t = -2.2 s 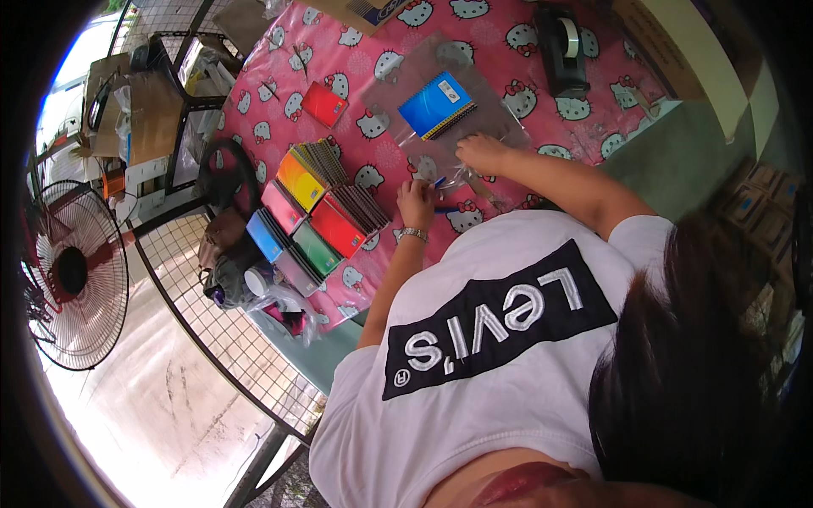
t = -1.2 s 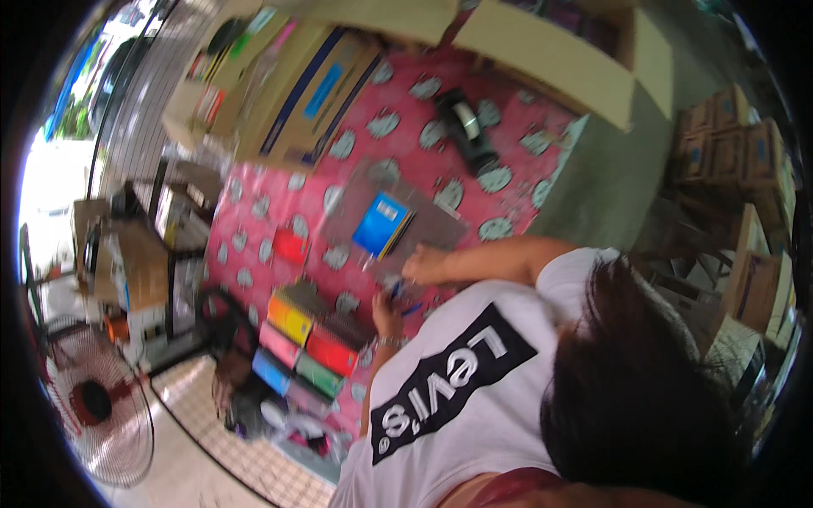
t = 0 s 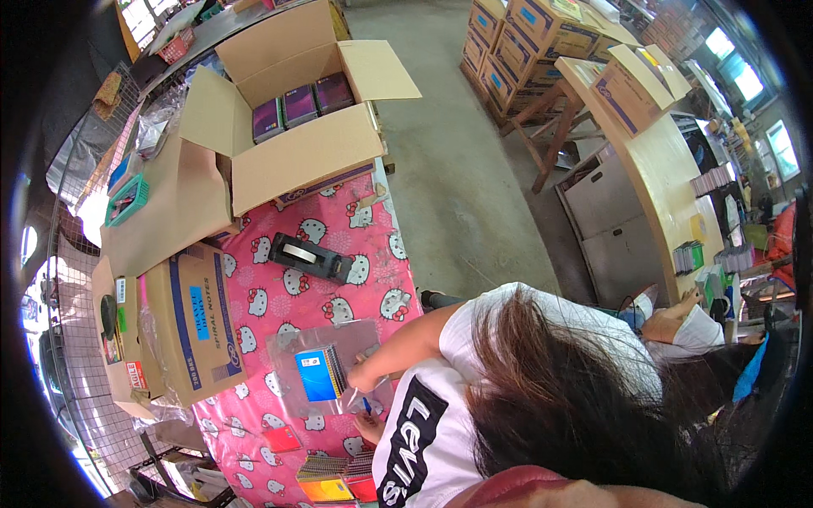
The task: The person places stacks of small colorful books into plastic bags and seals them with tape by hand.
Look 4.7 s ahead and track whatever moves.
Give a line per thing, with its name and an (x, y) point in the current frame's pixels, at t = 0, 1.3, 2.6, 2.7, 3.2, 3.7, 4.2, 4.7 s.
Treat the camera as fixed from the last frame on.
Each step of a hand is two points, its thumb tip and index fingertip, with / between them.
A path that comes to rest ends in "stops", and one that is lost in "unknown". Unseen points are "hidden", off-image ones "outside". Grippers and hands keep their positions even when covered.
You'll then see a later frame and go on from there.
clear plastic wrapping sheet: (329, 370) (303, 372) (314, 370) (314, 377) (321, 379) (323, 378) (322, 378) (317, 367)
left hand: (360, 404)/(348, 404) (354, 375)/(330, 375) (336, 375)/(324, 367) (329, 376)/(311, 373) (297, 388)/(300, 385) (309, 384)/(309, 383) (319, 402)/(315, 402) (326, 376)/(313, 376)
right hand: (374, 403)/(370, 402) (311, 384)/(310, 380) (296, 366)/(295, 365) (309, 367)/(308, 365) (322, 366)/(315, 367) (326, 366)/(317, 371) (328, 367)/(320, 371) (333, 368)/(321, 366)

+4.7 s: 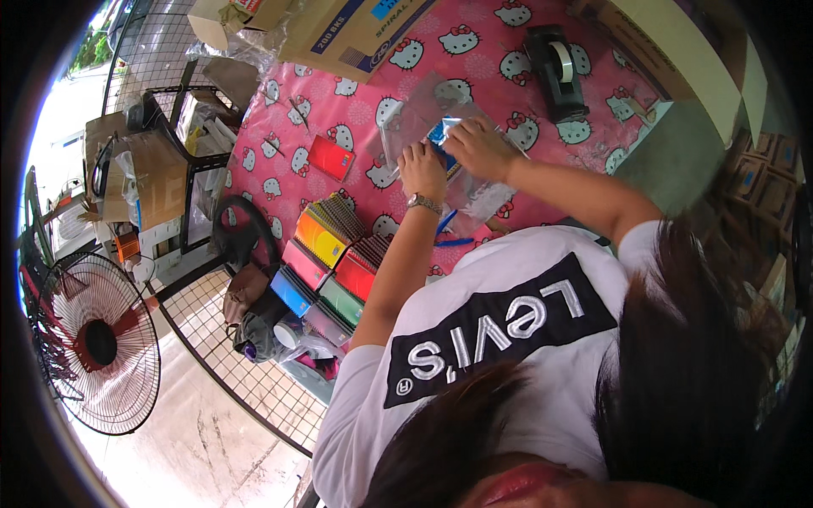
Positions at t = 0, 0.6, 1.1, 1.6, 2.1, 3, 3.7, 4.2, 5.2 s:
stack of small spiral notebooks with blue cover: (442, 144) (449, 141) (441, 145) (441, 152) (445, 153) (444, 167) (442, 165) (450, 155) (447, 165)
clear plastic wrapping sheet: (442, 142) (449, 141) (441, 145) (442, 152) (446, 153) (444, 164) (442, 162) (450, 155) (447, 165)
left hand: (437, 156)/(426, 143) (438, 156)/(433, 154) (447, 169)/(433, 147) (457, 174)/(447, 155) (463, 190)/(441, 170) (432, 175)/(430, 156) (450, 188)/(442, 172) (441, 170)/(427, 164) (436, 174)/(409, 159)
right hand: (457, 161)/(448, 146) (498, 132)/(502, 108) (573, 133)/(571, 131) (456, 152)/(460, 143) (447, 131)/(442, 115) (453, 158)/(438, 148) (463, 174)/(459, 163) (578, 97)/(580, 97) (444, 154)/(441, 134)

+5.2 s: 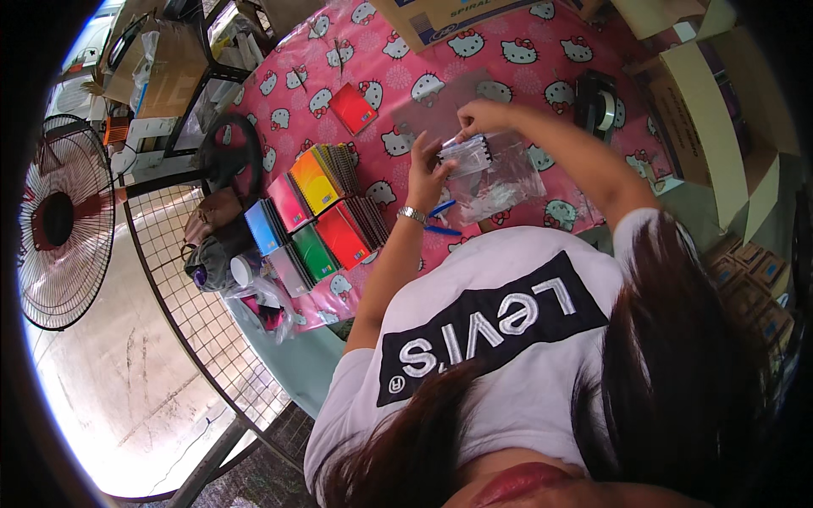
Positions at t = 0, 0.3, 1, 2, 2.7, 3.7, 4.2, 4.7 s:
stack of small spiral notebooks with blue cover: (465, 155) (447, 166) (461, 162) (464, 172) (467, 151) (464, 157) (478, 114) (709, 70)
clear plastic wrapping sheet: (465, 155) (442, 166) (460, 157) (462, 164) (467, 151) (464, 157) (475, 113) (709, 70)
left hand: (451, 159)/(430, 136) (463, 196)/(466, 191) (430, 151)/(437, 142) (453, 180)/(454, 163) (453, 165)/(447, 153) (450, 162)/(450, 145) (428, 131)/(421, 105) (426, 167)/(427, 158)
right hand: (466, 144)/(469, 125) (455, 172)/(436, 144) (486, 147)/(476, 118) (478, 183)/(472, 166) (611, 146)/(616, 143) (460, 150)/(467, 133) (501, 139)/(509, 86) (727, 77)/(737, 90)

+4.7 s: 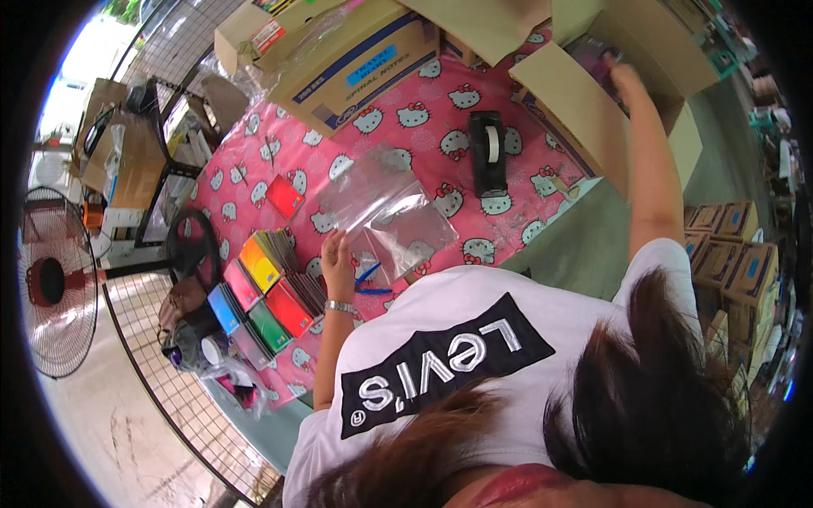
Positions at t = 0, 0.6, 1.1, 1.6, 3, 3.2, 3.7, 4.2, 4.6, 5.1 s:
blue spiral notebook: (224, 309) (224, 309) (236, 300) (224, 323) (295, 379) hidden hidden hidden hidden (371, 274)
pink spiral notebook: (241, 283) (241, 283) (248, 280) (266, 259) hidden hidden hidden hidden hidden hidden
red spiral notebook: (288, 309) (288, 309) (288, 309) (288, 309) (321, 378) (336, 382) (357, 371) hidden hidden hidden
green spiral notebook: (268, 326) (268, 326) (268, 326) (268, 326) (269, 335) (315, 373) (335, 363) (344, 359) (344, 357) (373, 268)
purple spiral notebook: (250, 345) (250, 345) (250, 345) (250, 345) (250, 345) (250, 345) (250, 345) (260, 354) (308, 363) (362, 253)
left hand: (344, 239)/(345, 231) (230, 319)/(227, 317) (240, 308)/(227, 309) (229, 331)/(224, 325) (306, 388)/(310, 371) (300, 398)/(304, 375) (321, 375)/(326, 361) (322, 360)/(330, 346) (317, 360)/(326, 340) (344, 251)/(361, 239)
right hand: (609, 56)/(626, 63) (341, 155)/(337, 149) (248, 266)/(249, 250) (271, 254)/(271, 224) (267, 333)/(257, 315) (275, 362)/(258, 349) (265, 363)/(262, 360) (278, 357)/(277, 356) (299, 339)/(292, 349) (393, 264)/(364, 246)

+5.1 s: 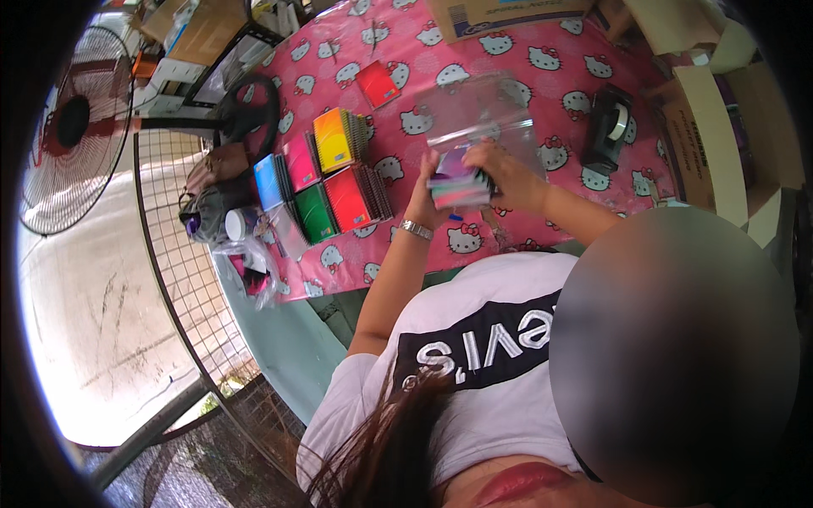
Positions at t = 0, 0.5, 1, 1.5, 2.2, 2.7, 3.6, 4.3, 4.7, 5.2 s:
blue spiral notebook: (460, 194) (480, 175) (473, 174) (462, 171) (476, 168) (467, 167) (472, 144) (474, 138) stops
purple spiral notebook: (457, 169) (481, 150) (475, 148) (475, 147) (476, 145) (464, 149) hidden hidden hidden hidden
clear plastic wrapping sheet: (476, 127) (476, 127) (476, 127) (476, 127) (476, 127) (476, 127) (476, 127) (476, 127) (479, 143) (480, 146)
left hand: (437, 159)/(455, 155) (487, 190)/(464, 143) (481, 183)/(465, 147) (478, 177)/(470, 147) (483, 179)/(463, 139) (480, 180)/(467, 155) (416, 116)/(407, 99) (450, 162)/(438, 151) (474, 185)/(455, 168) (483, 197)/(471, 177)
right hand: (485, 193)/(467, 162) (489, 179)/(493, 139) (483, 179)/(490, 139) (463, 199)/(463, 144) (481, 177)/(487, 113) (478, 177)/(477, 134) (483, 134)/(499, 145) (486, 190)/(488, 183) (477, 166)/(473, 160) (513, 172)/(512, 168)

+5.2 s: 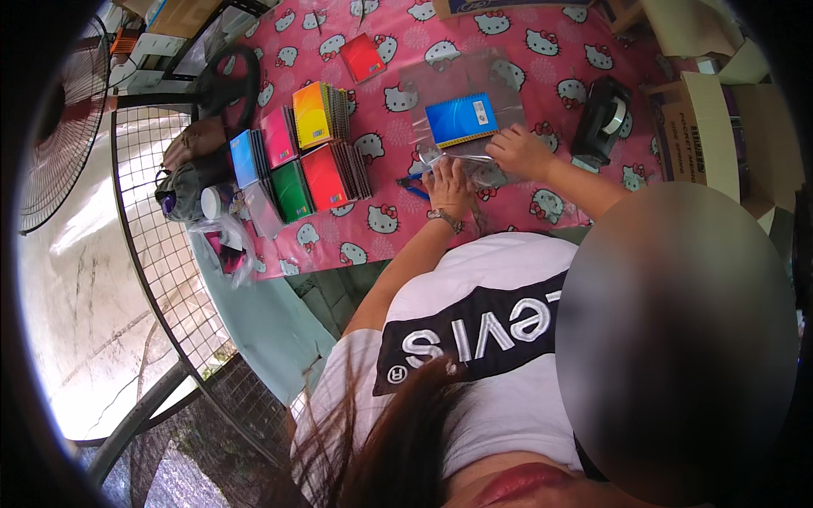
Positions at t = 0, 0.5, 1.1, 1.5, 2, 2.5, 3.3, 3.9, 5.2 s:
clear plastic wrapping sheet: (467, 127) (470, 113) (476, 108) (478, 106) (463, 99) (464, 68) (481, 93) (513, 112) (484, 110)
left hand: (467, 179)/(456, 158) (474, 180)/(464, 160) (439, 176)/(438, 168) (458, 166)/(453, 143) (480, 171)/(470, 137) (482, 167)/(473, 136) (412, 135)/(414, 118) (456, 129)/(453, 126) (469, 149)/(457, 125)
right hand: (500, 156)/(499, 152) (509, 162)/(510, 158) (517, 147)/(514, 142) (512, 111)/(508, 105) (497, 95)/(494, 101) (449, 76)/(450, 74) (475, 119)/(465, 103) (458, 171)/(460, 139) (468, 124)/(476, 121)

